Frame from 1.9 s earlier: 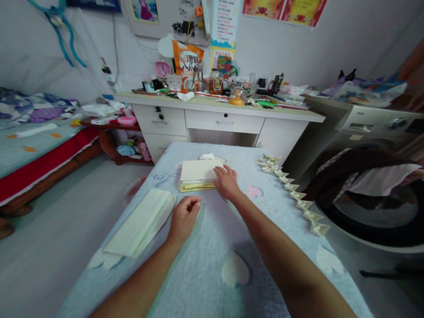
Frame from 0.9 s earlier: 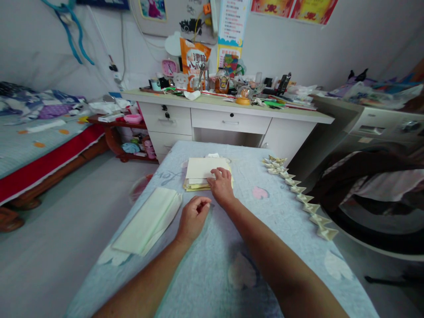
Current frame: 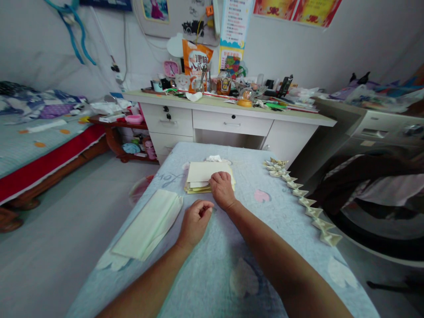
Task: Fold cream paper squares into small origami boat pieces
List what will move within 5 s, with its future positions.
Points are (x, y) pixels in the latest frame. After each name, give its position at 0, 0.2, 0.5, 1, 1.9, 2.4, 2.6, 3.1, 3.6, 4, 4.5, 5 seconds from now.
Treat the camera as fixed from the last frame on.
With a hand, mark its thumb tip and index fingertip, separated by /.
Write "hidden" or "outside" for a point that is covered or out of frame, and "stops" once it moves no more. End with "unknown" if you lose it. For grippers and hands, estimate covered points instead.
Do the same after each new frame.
cream paper sheet with handwriting on one side: (209, 171) (208, 172) (209, 173) (209, 173) (231, 227) (232, 230) (231, 226) (234, 226) (235, 225) (234, 224) stops
left hand: (211, 209)/(214, 207) (210, 209)/(214, 207) (212, 209)/(215, 208) (210, 209)/(213, 206) (215, 219)/(215, 200) (222, 231)/(230, 225) (227, 237)/(232, 230) (230, 249)/(233, 229) (227, 232)/(232, 220) (222, 227)/(223, 203) (221, 229)/(229, 223) (235, 247)/(241, 231)
right hand: (210, 184)/(209, 185) (209, 185)/(210, 187) (212, 184)/(212, 186) (217, 183)/(216, 187) (247, 214)/(244, 204) (250, 265)/(238, 227) (253, 254)/(241, 235) (254, 228)/(255, 233) (247, 229)/(249, 226) (247, 224)/(251, 204) stops

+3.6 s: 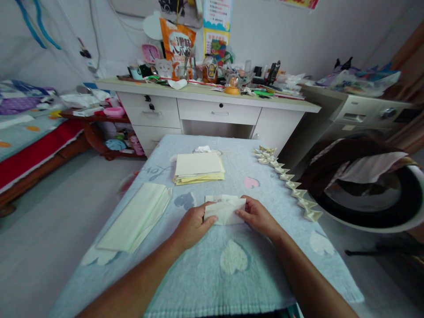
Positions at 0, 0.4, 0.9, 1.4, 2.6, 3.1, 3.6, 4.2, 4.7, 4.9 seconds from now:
left hand: (216, 218)/(221, 206) (211, 214)/(211, 191) (211, 216)/(218, 209) (225, 231)/(231, 216) (221, 225)/(229, 213) stops
right hand: (235, 213)/(238, 210) (237, 210)/(240, 190) (236, 211)/(241, 192) (236, 210)/(240, 192) stops

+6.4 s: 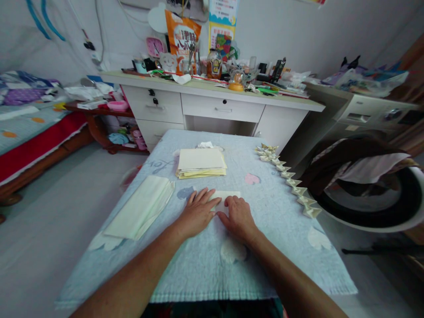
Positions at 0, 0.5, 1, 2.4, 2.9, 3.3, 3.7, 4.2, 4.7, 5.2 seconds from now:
left hand: (213, 212)/(221, 201) (205, 215)/(217, 199) (203, 215)/(216, 199) (215, 197)/(214, 197) (209, 191)/(211, 191) (214, 198)/(215, 198) (216, 199)/(219, 196) (216, 199)/(218, 196) (215, 199)/(217, 195) (214, 198)/(212, 190)
right hand: (220, 213)/(226, 207) (227, 214)/(231, 197) (251, 216)/(255, 194) (231, 192)/(233, 194) (231, 196)/(233, 201) (231, 193)/(231, 200) (231, 193)/(232, 201) (231, 192)/(233, 202) (231, 193)/(234, 202) (229, 193)/(229, 201)

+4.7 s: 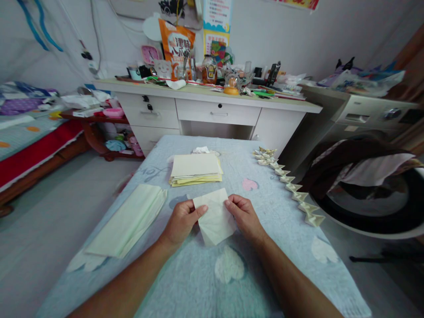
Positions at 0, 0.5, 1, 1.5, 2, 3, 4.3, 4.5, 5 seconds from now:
left hand: (208, 209)/(211, 204) (208, 208)/(206, 198) (208, 207)/(203, 190) (213, 217)/(219, 209) (216, 223)/(224, 211) (212, 222)/(220, 210) (210, 213)/(208, 206) (206, 209)/(206, 203) (202, 204)/(207, 195)
right hand: (225, 201)/(229, 211) (224, 201)/(224, 210) (226, 201)/(224, 209) (228, 202)/(228, 208) (231, 203)/(233, 206) (227, 209)/(222, 207) (204, 241)/(221, 210) (205, 251)/(220, 211) (216, 247)/(220, 215)

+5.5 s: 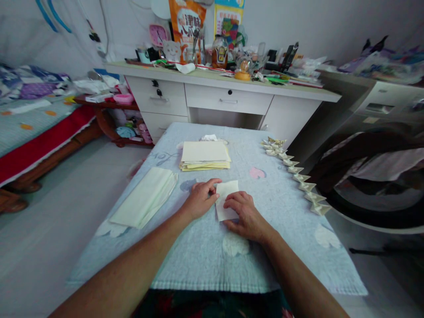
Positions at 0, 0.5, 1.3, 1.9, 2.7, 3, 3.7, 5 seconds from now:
cream paper sheet with handwriting on one side: (227, 200) (224, 189) (226, 191) (225, 193) stops
left hand: (217, 195)/(222, 183) (215, 189)/(207, 167) (219, 197)/(217, 174) (208, 204)/(219, 198) (218, 206)/(218, 207) (218, 206)/(217, 206) (216, 203)/(218, 203) (219, 205)/(218, 202)
right hand: (226, 224)/(224, 209) (232, 217)/(227, 197) (238, 214)/(226, 203) (230, 216)/(227, 213) (232, 205)/(236, 211) (233, 205)/(237, 211) (233, 205)/(237, 210) (231, 203)/(232, 203)

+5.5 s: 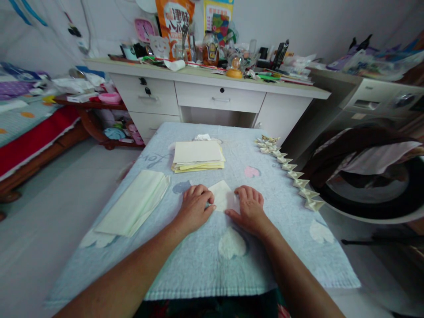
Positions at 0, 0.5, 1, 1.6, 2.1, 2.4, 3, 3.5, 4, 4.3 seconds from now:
cream paper sheet with handwriting on one side: (223, 196) (222, 196) (226, 199) (223, 190) (219, 201) (216, 208) (215, 211) (213, 211) (216, 212) (217, 212)
left hand: (213, 207)/(212, 203) (213, 205)/(214, 180) (214, 204)/(216, 179) (211, 189)/(213, 193) (211, 193)/(208, 196) (212, 197)/(213, 190) (210, 201)/(210, 197) (210, 202)/(207, 201) (212, 204)/(212, 199) (213, 205)/(217, 199)
right hand: (227, 210)/(234, 194) (236, 209)/(235, 186) (229, 202)/(226, 192) (219, 195)/(220, 184) (226, 184)/(229, 176) (220, 195)/(222, 184) (223, 197)/(220, 188) (222, 200)/(213, 183) (222, 200)/(225, 195) (222, 201)/(222, 197)

